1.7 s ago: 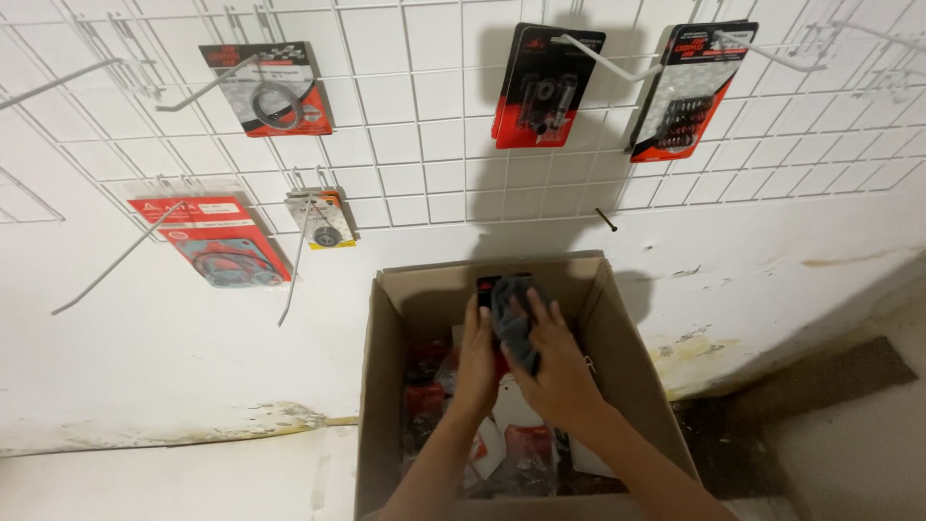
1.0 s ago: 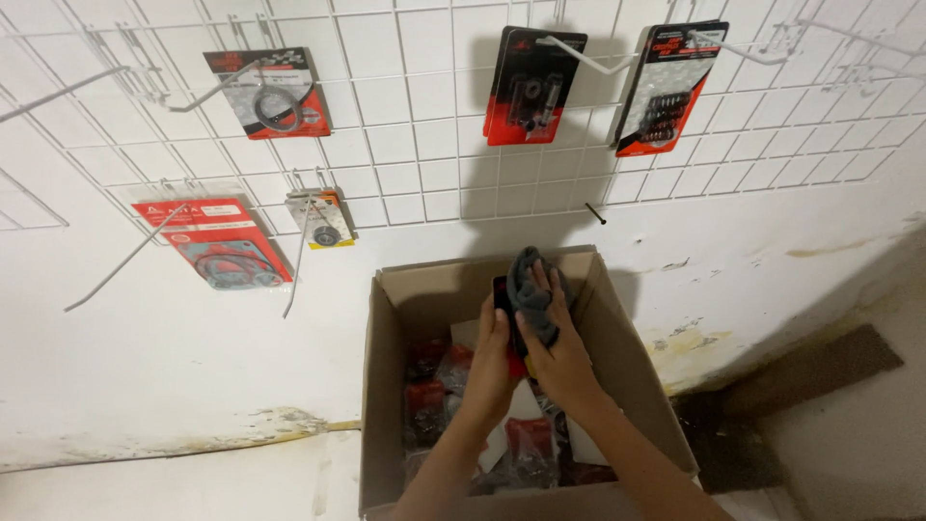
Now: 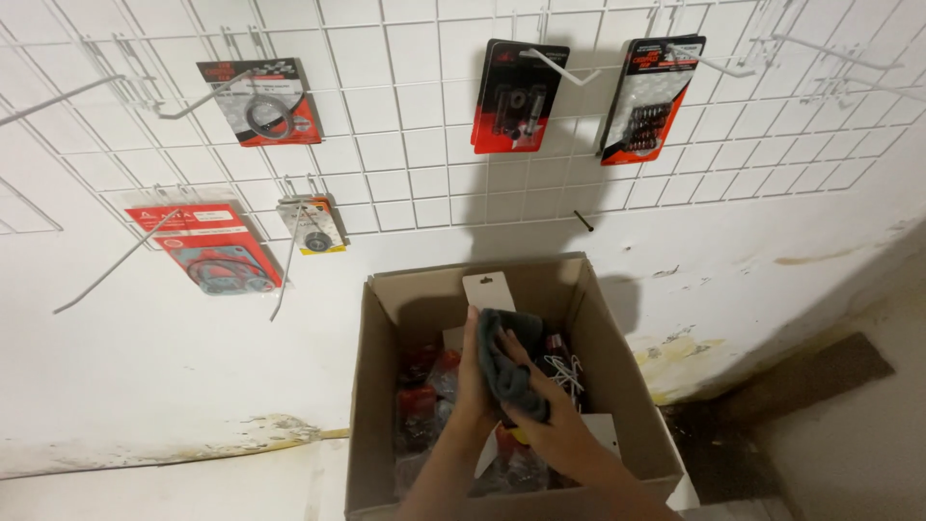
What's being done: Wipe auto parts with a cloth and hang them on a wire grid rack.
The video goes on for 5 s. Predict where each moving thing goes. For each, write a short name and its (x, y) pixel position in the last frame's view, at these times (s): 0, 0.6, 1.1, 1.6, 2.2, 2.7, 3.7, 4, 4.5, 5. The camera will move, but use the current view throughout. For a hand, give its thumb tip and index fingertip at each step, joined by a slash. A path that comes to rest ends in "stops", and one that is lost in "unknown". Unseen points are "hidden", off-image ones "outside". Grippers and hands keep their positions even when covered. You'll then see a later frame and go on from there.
black and red auto part blister pack: (492, 318) (503, 336) (488, 308) (495, 309) (502, 317) (502, 315) (513, 314) (510, 321) (506, 311) (504, 311)
gray and yellow cloth: (511, 365) (514, 312) (476, 339) (485, 334) (510, 283) (507, 301) (496, 335) (508, 329) (491, 332) (504, 313)
left hand: (470, 317)/(508, 315) (494, 302)/(520, 308) (450, 321)/(469, 305) (473, 292)/(509, 292) (499, 296)/(522, 293) (475, 309)/(509, 310) (475, 302)/(511, 309) (476, 306)/(513, 317) (478, 296)/(506, 296) (485, 298)/(510, 303)
right hand: (502, 407)/(501, 343) (508, 327)/(521, 277) (469, 371)/(460, 326) (484, 371)/(471, 316) (490, 285)/(504, 239) (479, 328)/(508, 270) (468, 366)/(478, 305) (487, 358)/(513, 307) (468, 363)/(474, 303) (484, 338)/(498, 280)

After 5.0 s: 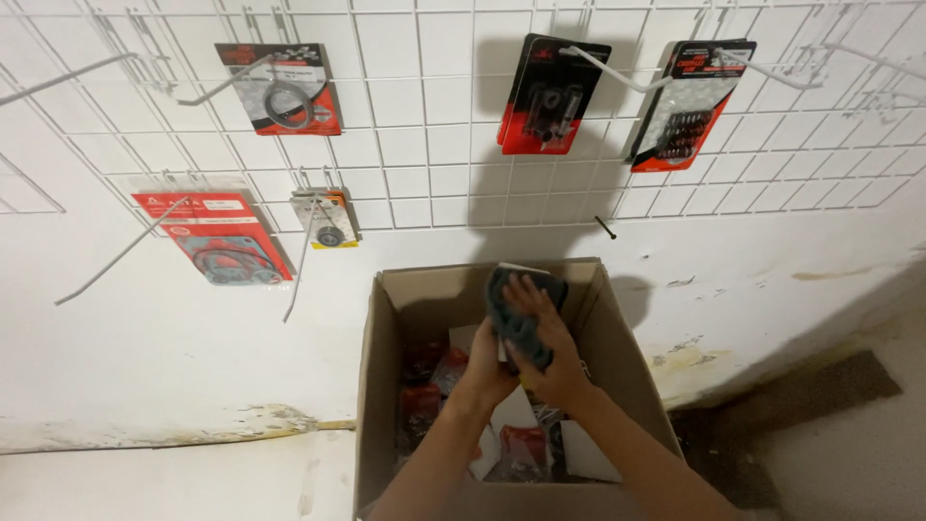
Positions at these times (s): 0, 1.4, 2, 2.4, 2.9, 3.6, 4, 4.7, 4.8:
black and red auto part blister pack: (519, 310) (511, 304) (515, 315) (513, 323) (497, 308) (497, 305) (514, 314) (510, 317) (522, 320)
gray and yellow cloth: (522, 313) (574, 314) (541, 312) (534, 315) (508, 351) (571, 331) (549, 307) (536, 314) (553, 305)
left hand: (501, 296)/(526, 302) (478, 290)/(485, 278) (497, 291)/(515, 280) (517, 284)/(526, 275) (460, 294)/(490, 278) (476, 289)/(496, 287) (506, 300)/(514, 289) (485, 274)/(521, 288) (502, 280)/(534, 295)
right hand: (501, 337)/(519, 279) (560, 298)/(573, 304) (527, 332)/(534, 289) (527, 342)/(541, 286) (509, 380)/(493, 355) (570, 320)/(574, 320) (539, 327)/(547, 284) (534, 338)/(552, 288) (547, 324)/(549, 284)

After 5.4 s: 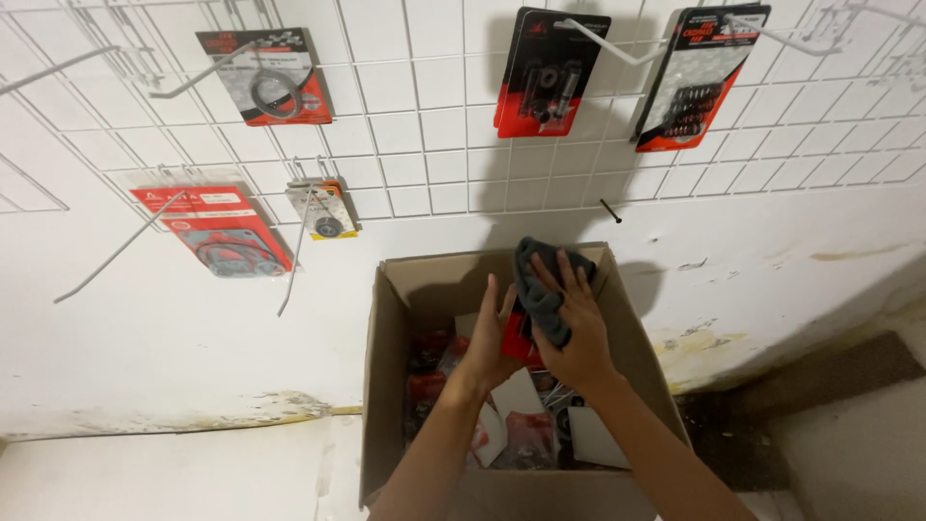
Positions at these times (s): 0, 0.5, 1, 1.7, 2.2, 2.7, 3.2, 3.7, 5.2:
black and red auto part blister pack: (525, 317) (522, 312) (509, 305) (526, 324) (525, 330) (531, 338) (514, 340) (498, 329) (504, 333)
gray and yellow cloth: (548, 287) (538, 294) (529, 307) (551, 323) (551, 362) (552, 340) (536, 326) (551, 335) (517, 339)
left hand: (494, 257)/(526, 275) (498, 251)/(528, 265) (489, 267)/(504, 275) (508, 303)/(534, 305) (506, 311)/(524, 308) (508, 330)/(541, 311) (488, 323)/(528, 328) (455, 313)/(504, 291) (483, 334)/(503, 309)
right hand: (534, 315)/(522, 274) (529, 324)/(557, 262) (517, 343)/(528, 283) (541, 360)/(561, 295) (552, 401)/(563, 336) (532, 362)/(531, 327) (520, 356)/(531, 323) (541, 354)/(561, 300) (503, 356)/(512, 307)

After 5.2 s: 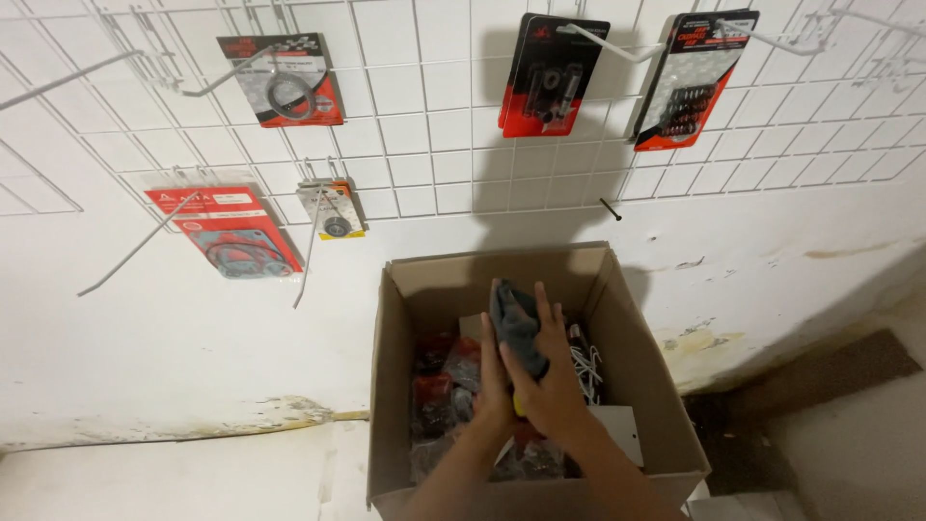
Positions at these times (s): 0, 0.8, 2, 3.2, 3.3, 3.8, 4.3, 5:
gray and yellow cloth: (518, 333) (533, 346) (556, 351) (496, 351) (488, 360) (499, 317) (510, 302) (502, 343)
left hand: (486, 330)/(504, 308) (490, 321)/(502, 320) (463, 320)/(491, 321) (475, 315)/(509, 323) (468, 318)/(510, 326) (478, 329)/(508, 327) (484, 307)/(507, 312) (474, 317)/(490, 293)
right hand: (505, 349)/(513, 303) (524, 354)/(539, 299) (548, 332)/(538, 329) (476, 394)/(498, 314) (478, 407)/(471, 338) (483, 351)/(478, 303) (490, 327)/(510, 264) (481, 369)/(495, 309)

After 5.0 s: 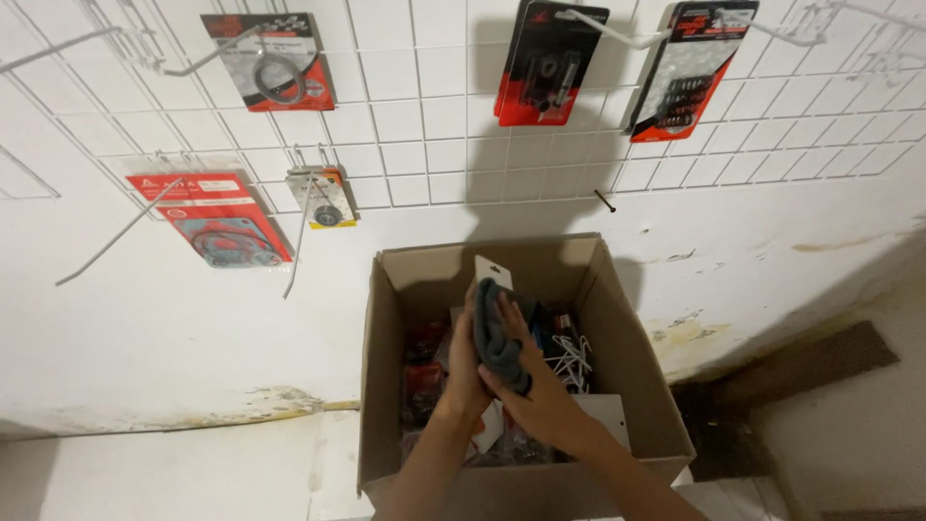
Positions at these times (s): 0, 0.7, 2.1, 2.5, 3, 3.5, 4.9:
black and red auto part blister pack: (492, 305) (519, 297) (507, 305) (503, 297) (495, 280) (499, 287) (507, 311)
gray and yellow cloth: (501, 334) (591, 323) (520, 293) (511, 278) (505, 291) (498, 299) (515, 288)
left hand: (472, 308)/(488, 282) (517, 322)/(490, 294) (516, 347)/(504, 290) (495, 277)/(498, 268) (478, 261)/(478, 256) (441, 270)/(498, 267) (512, 307)/(500, 283)
right hand: (479, 361)/(494, 299) (574, 307)/(589, 305) (516, 322)/(524, 275) (504, 317)/(523, 255) (498, 336)/(503, 275) (503, 362)/(481, 296) (509, 306)/(507, 262)

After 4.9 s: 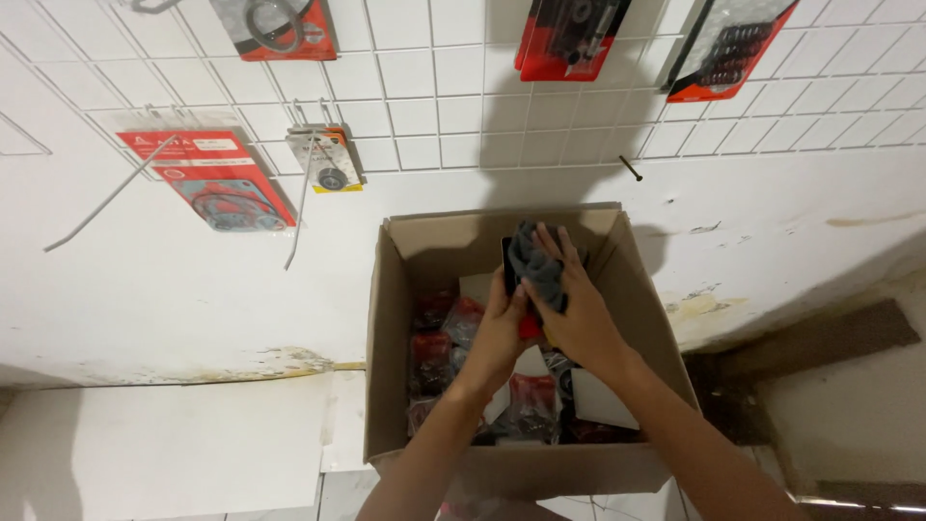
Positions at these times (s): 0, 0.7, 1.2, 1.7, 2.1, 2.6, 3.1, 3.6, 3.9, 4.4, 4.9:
black and red auto part blister pack: (524, 287) (522, 287) (499, 268) (538, 262) (588, 221) (699, 137) (700, 95) (648, 62) (619, 33) outside outside
gray and yellow cloth: (543, 269) (562, 270) (568, 360) (519, 459) (519, 459) hidden hidden hidden hidden hidden hidden
left hand: (529, 282)/(516, 255) (512, 287)/(507, 257) (485, 277)/(481, 245) (515, 255)/(510, 222) (534, 227)/(547, 182) (623, 141)/(631, 88) (633, 89)/(639, 33) (591, 46)/(587, 14) (581, 11)/outside outside outside
right hand: (526, 282)/(526, 234) (540, 262)/(547, 238) (548, 316)/(547, 274) (582, 251)/(576, 238) (644, 235)/(640, 212) (774, 152)/(777, 129) (774, 111)/(772, 82) (702, 67)/(706, 54) (669, 49)/(673, 38) (643, 14)/(647, 18) (634, 17)/(638, 4)

